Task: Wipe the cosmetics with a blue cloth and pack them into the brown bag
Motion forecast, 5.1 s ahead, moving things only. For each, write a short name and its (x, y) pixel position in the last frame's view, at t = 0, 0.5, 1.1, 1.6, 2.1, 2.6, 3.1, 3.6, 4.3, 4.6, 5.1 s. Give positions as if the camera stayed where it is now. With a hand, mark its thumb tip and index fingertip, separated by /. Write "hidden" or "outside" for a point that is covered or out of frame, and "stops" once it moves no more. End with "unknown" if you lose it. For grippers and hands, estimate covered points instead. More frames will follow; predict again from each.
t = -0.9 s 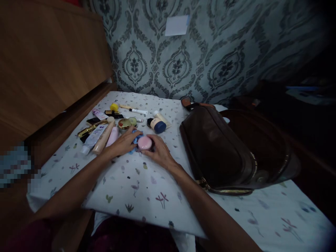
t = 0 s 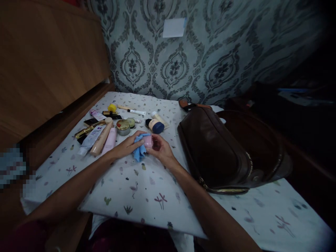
blue cloth: (139, 148) (137, 150) (141, 151) (135, 160) (130, 161) (139, 155) (139, 156) (146, 150) (215, 153) (207, 153) (198, 153)
pink round jar: (148, 142) (146, 144) (149, 139) (147, 143) (150, 144) (153, 142) (149, 143) (155, 140) (282, 163) (291, 163) (283, 137)
brown leather bag: (228, 148) (228, 148) (228, 148) (228, 148) (228, 148) (228, 148) (228, 148) (228, 148) (228, 148) (228, 148) (217, 155)
left hand: (144, 140)/(148, 135) (143, 136)/(142, 139) (142, 134)/(147, 137) (144, 138)/(148, 143) (144, 134)/(141, 152) (150, 142)/(144, 144) (150, 147)/(148, 138) (155, 137)/(151, 134) (237, 145)/(226, 144) (225, 154)/(228, 151) (192, 152)/(220, 149)
right hand: (145, 148)/(149, 136) (140, 153)/(146, 139) (144, 145)/(151, 133) (138, 152)/(147, 133) (140, 150)/(147, 136) (147, 146)/(155, 137) (147, 150)/(150, 134) (149, 147)/(155, 129) (240, 167)/(262, 136) (248, 169)/(269, 139) (256, 141)/(269, 126)

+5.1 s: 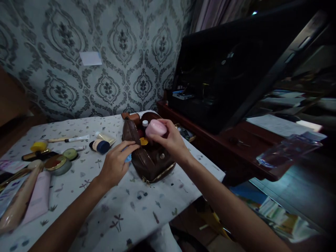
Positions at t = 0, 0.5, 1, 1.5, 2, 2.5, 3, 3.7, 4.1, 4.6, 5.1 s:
blue cloth: (128, 158) (130, 158) (130, 158) (130, 158) (130, 158) (130, 159) (131, 157) (127, 160) (104, 169) (88, 163) (88, 166)
pink round jar: (156, 129) (150, 144) (150, 148) (149, 148) (150, 149) (151, 150) (151, 150) hidden hidden hidden hidden
left hand: (124, 159)/(140, 147) (124, 159)/(141, 147) (124, 160)/(141, 147) (125, 157)/(142, 147) (124, 159)/(141, 147) (125, 158)/(141, 146) (126, 157)/(142, 145) (121, 161)/(132, 143) (109, 173)/(106, 165) (91, 169)/(94, 165) (88, 166)/(91, 165)
right hand: (149, 135)/(155, 123) (148, 150)/(150, 144) (149, 150)/(148, 139) (147, 153)/(147, 137) (150, 155)/(148, 136) (158, 153)/(161, 159) (163, 171)/(159, 168) (154, 163)/(149, 146) (133, 180)/(121, 178) (101, 166)/(101, 157) (98, 152)/(103, 140)

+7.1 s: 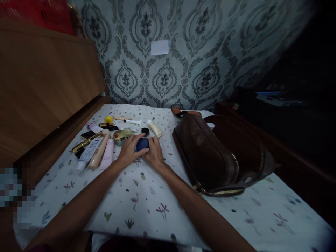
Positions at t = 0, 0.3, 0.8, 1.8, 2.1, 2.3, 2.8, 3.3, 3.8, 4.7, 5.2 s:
blue cloth: (135, 148) hidden hidden (133, 141) (133, 148) (136, 153) (136, 149) (136, 144) (137, 149) (137, 147) (144, 152)
beige bottle with navy cap: (143, 144) (141, 146) (141, 145) (142, 143) (141, 145) (140, 142) (143, 143) (144, 140) (145, 139) (145, 144) (154, 151)
left hand: (147, 148)/(145, 135) (146, 149)/(144, 140) (146, 147)/(141, 142) (139, 137)/(139, 136) (137, 135)/(139, 136) (140, 137)/(139, 135) (146, 151)/(143, 135) (146, 146)/(141, 135) (144, 146)/(141, 136) (141, 151)/(142, 138) (149, 156)/(153, 145)

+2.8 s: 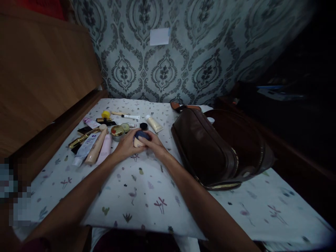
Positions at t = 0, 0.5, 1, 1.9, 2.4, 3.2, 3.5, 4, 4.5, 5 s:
blue cloth: (134, 144) (134, 140) (135, 144) (136, 143) (142, 148) hidden hidden hidden (181, 142) (174, 159)
beige bottle with navy cap: (141, 139) (142, 135) (144, 134) (143, 139) (153, 146) (154, 158) (154, 162) (155, 163) (173, 173) (206, 146)
brown leather bag: (218, 148) (218, 148) (218, 148) (218, 148) (218, 148) (224, 154) (222, 152) (218, 150) (219, 145) (219, 143)
left hand: (144, 146)/(141, 130) (144, 141)/(139, 130) (142, 141)/(139, 131) (139, 146)/(140, 134) (147, 151)/(151, 140) (191, 143)/(221, 140) (196, 145)/(233, 150) (192, 147)/(221, 152) (197, 147)/(203, 148) (192, 150)/(200, 145)
right hand: (139, 137)/(140, 134) (143, 134)/(144, 132) (139, 138)/(147, 129) (139, 144)/(143, 129) (147, 152)/(152, 135) unknown

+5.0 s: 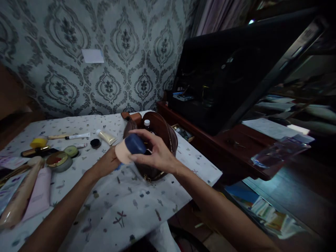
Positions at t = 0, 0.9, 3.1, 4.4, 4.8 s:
blue cloth: (119, 167) (126, 163) (131, 164) stops
beige bottle with navy cap: (130, 148) (158, 150) hidden hidden hidden
brown leather bag: (152, 140) (149, 146) stops
left hand: (130, 153)/(138, 146) (133, 150)/(145, 149) stops
right hand: (128, 157)/(128, 133) (157, 160)/(156, 151) (155, 159)/(152, 150) (162, 165)/(151, 153) unknown

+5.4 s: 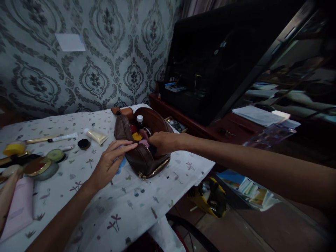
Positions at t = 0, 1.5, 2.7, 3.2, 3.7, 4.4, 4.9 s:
left hand: (124, 152)/(137, 146) (128, 155)/(143, 143) (130, 153)/(144, 142) (129, 156)/(143, 144) (57, 162)/(70, 148) (44, 160)/(49, 156) (46, 159)/(53, 155)

